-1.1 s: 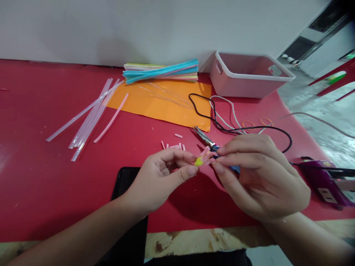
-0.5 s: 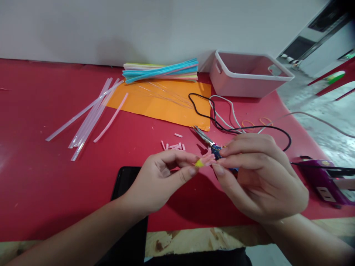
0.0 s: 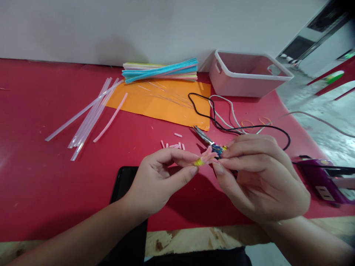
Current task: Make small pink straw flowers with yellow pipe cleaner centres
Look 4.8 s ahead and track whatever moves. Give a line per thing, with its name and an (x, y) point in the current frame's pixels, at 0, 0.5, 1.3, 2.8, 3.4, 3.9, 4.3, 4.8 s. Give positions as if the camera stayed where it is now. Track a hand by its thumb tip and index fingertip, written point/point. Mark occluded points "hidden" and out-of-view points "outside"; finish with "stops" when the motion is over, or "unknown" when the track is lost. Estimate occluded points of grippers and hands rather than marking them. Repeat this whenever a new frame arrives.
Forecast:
pink straw flower with yellow centre: (205, 157) (204, 158) (206, 159) (212, 164) (215, 183) (215, 182) (216, 181) (210, 175)
left hand: (199, 169)/(200, 161) (201, 170)/(200, 159) (202, 173)/(196, 160) (200, 175)/(204, 167) (193, 174)/(202, 178) (194, 175)/(201, 177) (194, 176)/(202, 177) (198, 177)/(203, 168)
right hand: (216, 162)/(221, 165) (216, 162)/(221, 163) (216, 164)/(221, 162) (217, 167)/(224, 171) (206, 186)/(207, 172) (206, 186)/(210, 167) (210, 181)/(215, 176) (200, 188)/(212, 160)

